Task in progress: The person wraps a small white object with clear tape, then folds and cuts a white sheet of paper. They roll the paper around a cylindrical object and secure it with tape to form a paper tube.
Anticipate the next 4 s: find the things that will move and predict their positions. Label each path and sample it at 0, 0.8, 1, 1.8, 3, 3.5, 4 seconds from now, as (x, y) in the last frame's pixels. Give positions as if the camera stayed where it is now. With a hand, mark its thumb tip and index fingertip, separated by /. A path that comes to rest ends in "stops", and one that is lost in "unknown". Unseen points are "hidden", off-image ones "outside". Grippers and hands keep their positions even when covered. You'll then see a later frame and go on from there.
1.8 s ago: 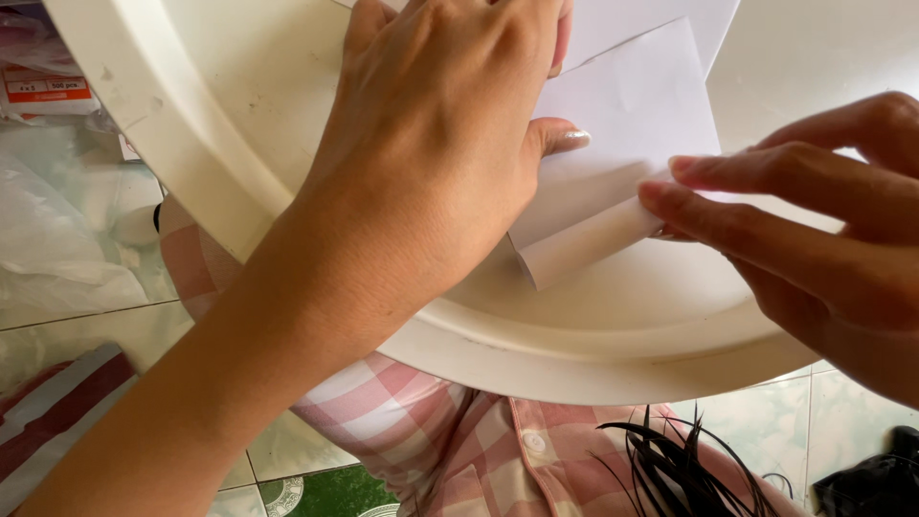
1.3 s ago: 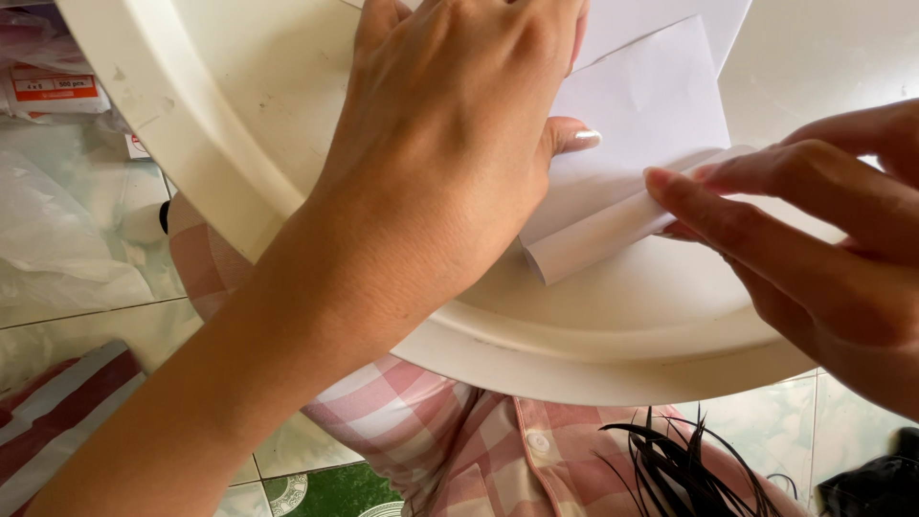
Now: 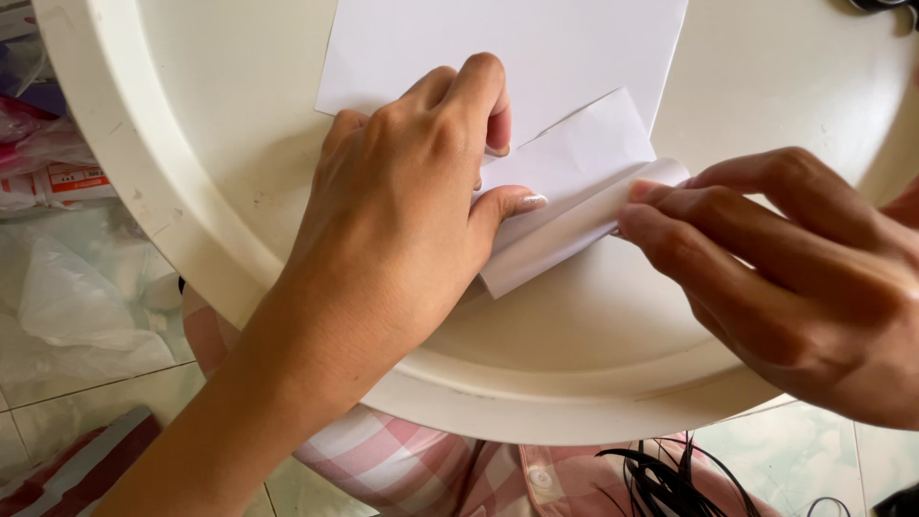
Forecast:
white paper rolled into a tube: (577, 213) (610, 160) (607, 168) (537, 196) outside outside outside
left hand: (520, 199)/(491, 147) (518, 157)/(555, 213) (517, 168)/(548, 229) (555, 278)/(503, 223) outside/(134, 464) outside/(107, 479) outside
right hand: (665, 231)/(628, 200) (599, 180)/(576, 135) (602, 182)/(594, 136) (616, 218)/(525, 136) outside unknown

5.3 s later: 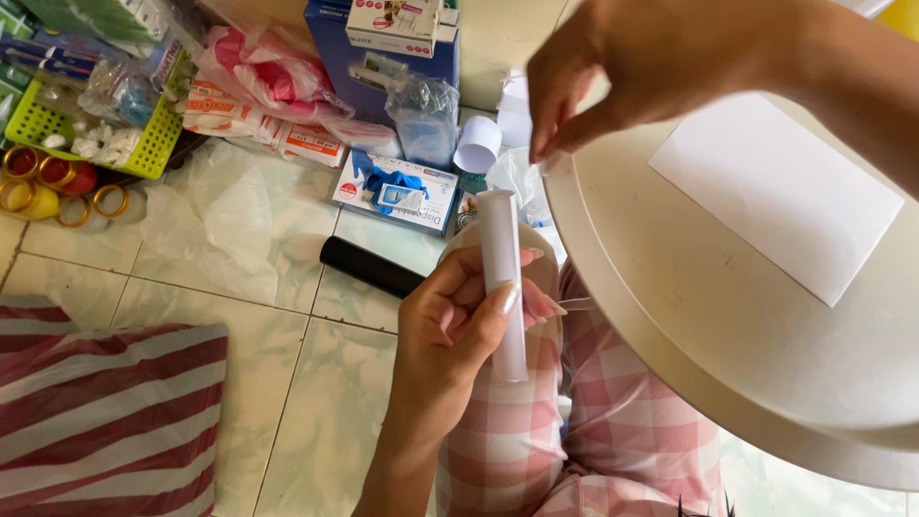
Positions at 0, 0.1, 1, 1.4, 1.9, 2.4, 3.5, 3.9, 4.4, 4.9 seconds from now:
white paper rolled into a tube: (503, 284) (509, 283) (657, 261) (696, 247) (701, 232) (736, 228) (781, 248) (801, 259) (863, 275) (828, 194)
piece of clear tape: (553, 167) (556, 166) (567, 162) (574, 154) (753, 127) (752, 232) (783, 245) hidden hidden hidden
left hand: (511, 289)/(533, 260) (520, 288)/(534, 256) (655, 285)/(656, 236) (697, 256)/(647, 207) (733, 254)/(702, 154) (789, 279)/(760, 134) (832, 306)/(839, 131) (865, 326)/(853, 120) outside/(878, 106) (835, 259)/(861, 34)
right hand: (552, 156)/(538, 159) (559, 155)/(544, 155) (585, 150)/(575, 154) (589, 137)/(580, 145) (774, 86)/(766, 73) (762, 231)/(759, 197) (755, 215)/(803, 75) (831, 315)/(718, 143) (898, 257)/(740, 133) outside

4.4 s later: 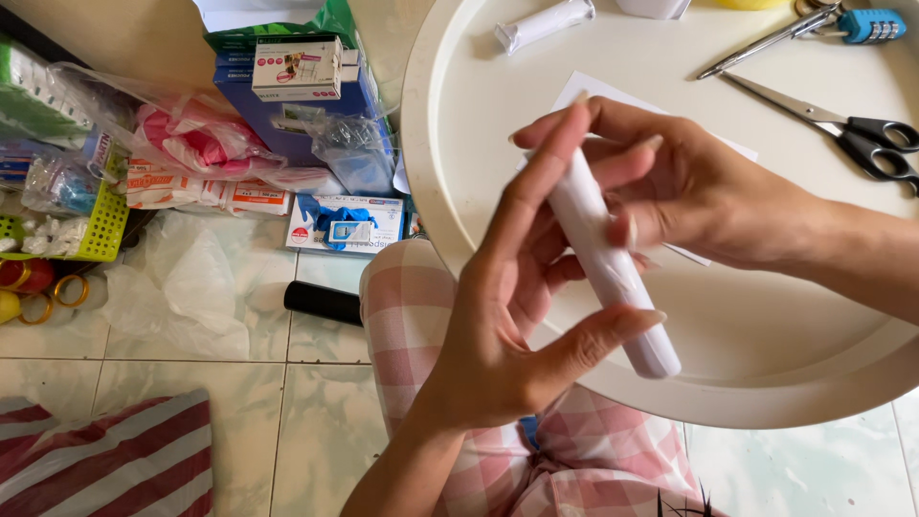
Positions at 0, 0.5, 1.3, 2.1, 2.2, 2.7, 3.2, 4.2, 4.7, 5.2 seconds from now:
white paper rolled into a tube: (603, 251) (609, 177) (784, 156) (714, 262) (707, 264) (684, 261) (684, 261) (683, 260) (744, 265) (769, 258)
rectangular white paper sheet: (639, 161) (639, 161) (624, 152) (638, 186) stops
left hand: (647, 322)/(571, 109) (639, 231)/(584, 40) (775, 232)/(757, 53) (673, 299)/(674, 238) (673, 292)/(667, 256) (647, 284)/(635, 281) (707, 260)/(706, 257) (650, 280)/(645, 273) (698, 258)/(732, 228) (741, 261)/(770, 235)
right hand: (618, 233)/(526, 138) (715, 132)/(683, 112) (806, 178)/(780, 137) (718, 283)/(717, 252) (714, 283)/(710, 255) (712, 287)/(715, 275) (722, 249)/(724, 225) (728, 281)/(718, 227) (784, 322)/(817, 283) (843, 279)/(850, 265)

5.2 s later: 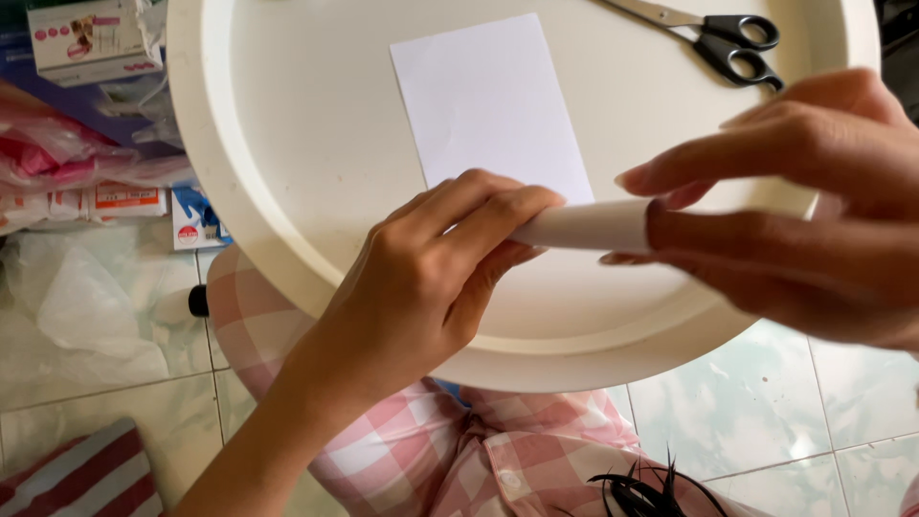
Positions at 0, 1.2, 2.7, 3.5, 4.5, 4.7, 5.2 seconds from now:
white paper rolled into a tube: (563, 227) (521, 207) (517, 203) (515, 186) (529, 184) (521, 189) (509, 204)
rectangular white paper sheet: (495, 136) (495, 136) (495, 136) (492, 103) (483, 107) (481, 108) (493, 107)
left hand: (532, 236)/(556, 200) (447, 217)/(469, 229) (464, 210)/(467, 233) (446, 208)/(468, 221) (520, 271)/(503, 188) (475, 218)/(485, 171) (461, 208)/(475, 197)
right hand: (646, 239)/(649, 222) (589, 219)/(604, 208) (635, 188)/(608, 174) (592, 183)/(602, 182) (586, 183)/(601, 176) (596, 186)/(604, 176) (579, 205)/(576, 178)

